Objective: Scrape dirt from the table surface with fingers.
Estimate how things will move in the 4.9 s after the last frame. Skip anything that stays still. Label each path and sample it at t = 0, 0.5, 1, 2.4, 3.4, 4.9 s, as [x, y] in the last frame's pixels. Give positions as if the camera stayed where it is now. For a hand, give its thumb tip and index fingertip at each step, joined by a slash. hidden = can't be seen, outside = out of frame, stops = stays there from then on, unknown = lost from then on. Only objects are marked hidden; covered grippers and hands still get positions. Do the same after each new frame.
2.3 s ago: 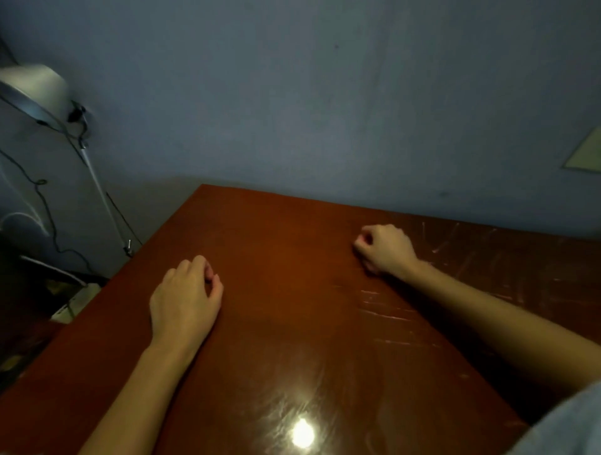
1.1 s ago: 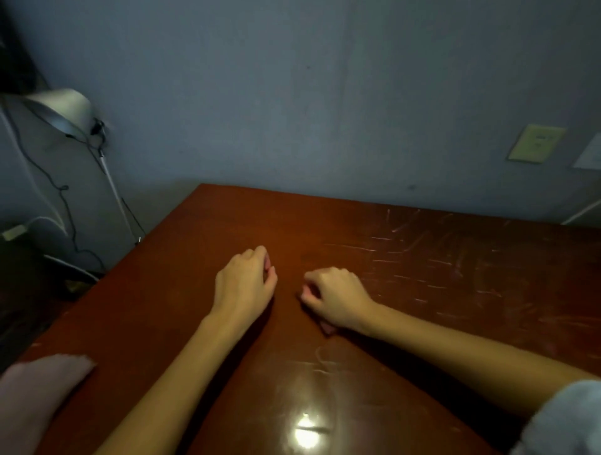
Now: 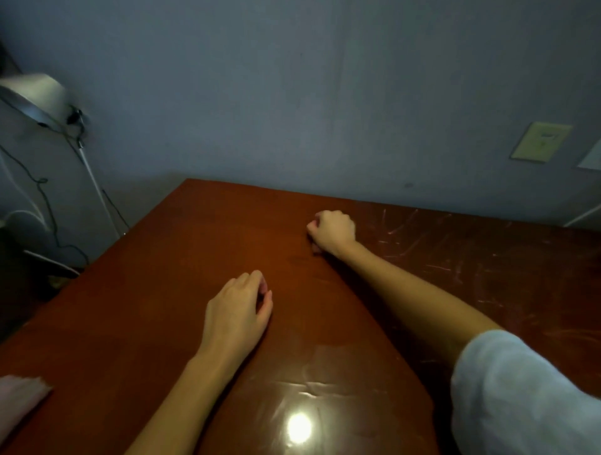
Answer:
small pink cloth: [316, 244] [357, 236] [346, 253] [323, 321] [369, 405] outside
left hand: [272, 289]/[267, 292] [275, 292]/[270, 296] [272, 295]/[267, 297] [274, 292]/[267, 294] [202, 420]/[192, 431] outside
right hand: [316, 222]/[318, 232] [356, 215]/[359, 226] [338, 229]/[344, 238] [298, 288]/[308, 294] [344, 356]/[356, 374] [451, 454]/outside

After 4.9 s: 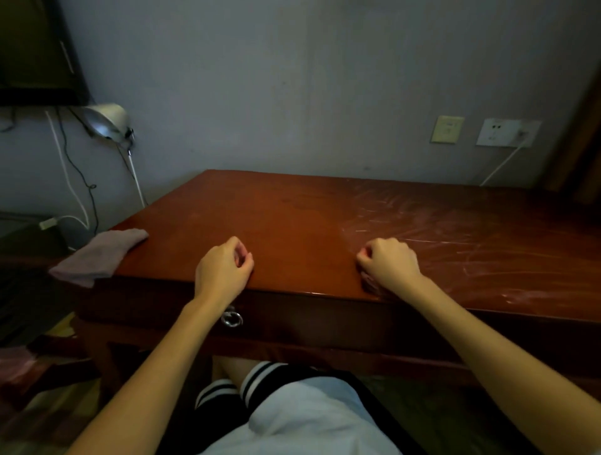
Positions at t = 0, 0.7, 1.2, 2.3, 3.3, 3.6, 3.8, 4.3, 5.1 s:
small pink cloth: [370, 281] [412, 301] [336, 315] [377, 242] [330, 239] [408, 242] [385, 222] [393, 233] [390, 221]
left hand: [249, 251]/[244, 256] [251, 253]/[244, 261] [250, 254]/[243, 262] [301, 229]/[294, 235] [310, 213]/[305, 217] [312, 213]/[308, 218] [312, 213]/[308, 218] [310, 216]/[305, 219] [318, 214]/[314, 215]
right hand: [361, 247]/[368, 261] [402, 260]/[406, 275] [323, 265]/[330, 276] [366, 214]/[376, 226] [315, 212]/[326, 219] [398, 217]/[406, 230] [382, 200]/[388, 212] [381, 210]/[391, 220] [380, 201]/[389, 211]

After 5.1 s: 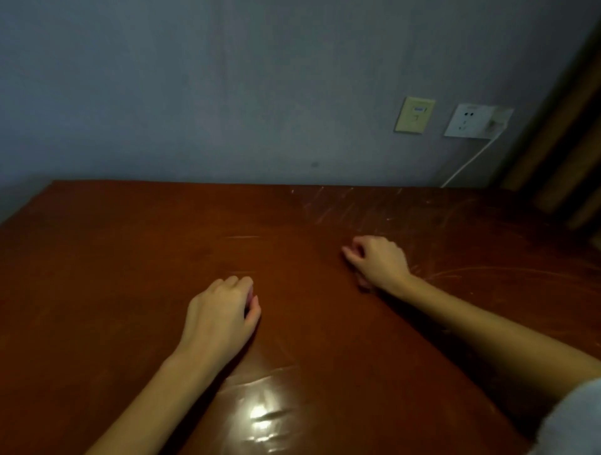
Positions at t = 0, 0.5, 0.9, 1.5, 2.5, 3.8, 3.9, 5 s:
small pink cloth: [362, 278] [305, 241] [362, 249] [296, 247] [332, 231] [324, 206] [308, 222] [408, 261]
left hand: [258, 294]/[251, 303] [263, 239]/[258, 248] [262, 240]/[257, 250] stops
right hand: [345, 245]/[360, 261] [295, 214]/[305, 224] [345, 222]/[360, 233] [272, 221]/[289, 226] [318, 209]/[330, 216] [320, 186]/[329, 195] [298, 200]/[307, 209] [390, 232]/[405, 245]

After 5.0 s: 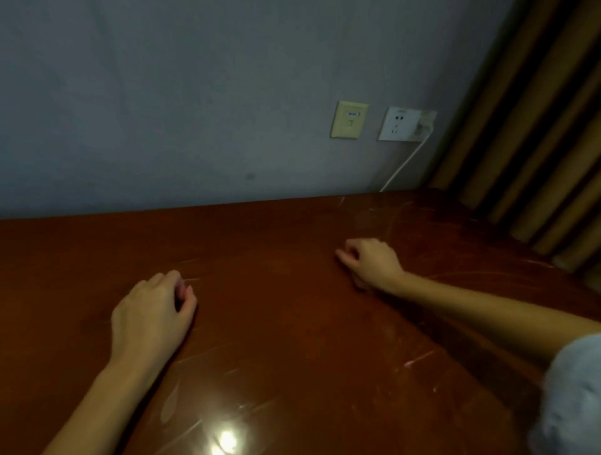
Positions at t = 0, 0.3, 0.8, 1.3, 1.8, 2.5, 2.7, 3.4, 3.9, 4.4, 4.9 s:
small pink cloth: [359, 280] [319, 244] [386, 288] [330, 408] [379, 320] [404, 361] outside outside [525, 432] outside [480, 403]
left hand: [190, 289]/[184, 302] [190, 288]/[182, 302] [192, 290]/[183, 302] [199, 289]/[188, 299] [287, 331]/[276, 339] outside outside outside outside outside outside
right hand: [338, 250]/[354, 263] [312, 221]/[321, 232] [365, 255]/[380, 271] [288, 353]/[313, 361] [371, 285]/[380, 301] [402, 328]/[411, 337] outside/[338, 448] outside [505, 386]/[515, 406] outside [474, 369]/[472, 352]

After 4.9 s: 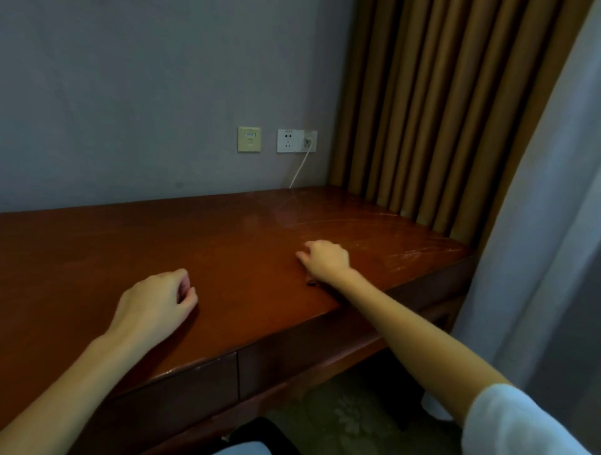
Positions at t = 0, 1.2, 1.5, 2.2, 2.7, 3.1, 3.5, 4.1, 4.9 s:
small pink cloth: [311, 278] [368, 281] [365, 251] [364, 242] [315, 263] [335, 230] [302, 255] [299, 223] [289, 216]
left hand: [197, 285]/[191, 293] [265, 241]/[261, 245] [265, 241]/[260, 244] [265, 237]/[260, 241] [263, 239]/[259, 242] [266, 232]/[262, 236] [239, 220]/[234, 225] [220, 219]/[216, 221] [222, 218]/[218, 221]
right hand: [297, 251]/[306, 250] [348, 253]/[359, 259] [359, 228]/[366, 237] [361, 221]/[366, 230] [298, 239]/[307, 245] [332, 210]/[338, 216] [283, 233]/[294, 238] [293, 205]/[299, 211] [285, 198]/[292, 201]

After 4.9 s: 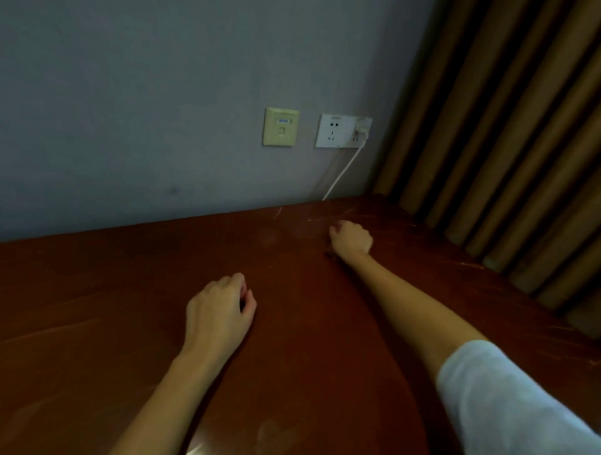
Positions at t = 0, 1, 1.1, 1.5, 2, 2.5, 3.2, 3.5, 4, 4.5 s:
small pink cloth: [334, 253] [263, 255] [264, 277] [351, 232] [259, 262] [308, 217] [347, 262] [281, 305] [372, 339] outside
left hand: [253, 288]/[248, 296] [245, 284]/[241, 294] [241, 283]/[237, 292] [239, 284]/[236, 290] [238, 286]/[234, 294] [238, 290]/[233, 295] [241, 284]/[235, 294] [234, 284]/[227, 296] [206, 345]/[197, 357] [209, 368]/[200, 378]
right hand: [333, 227]/[339, 230] [252, 230]/[261, 235] [244, 248]/[257, 254] [349, 212]/[356, 216] [240, 235]/[253, 242] [310, 198]/[318, 203] [334, 236]/[342, 248] [259, 275]/[269, 278] [354, 300]/[364, 317] outside

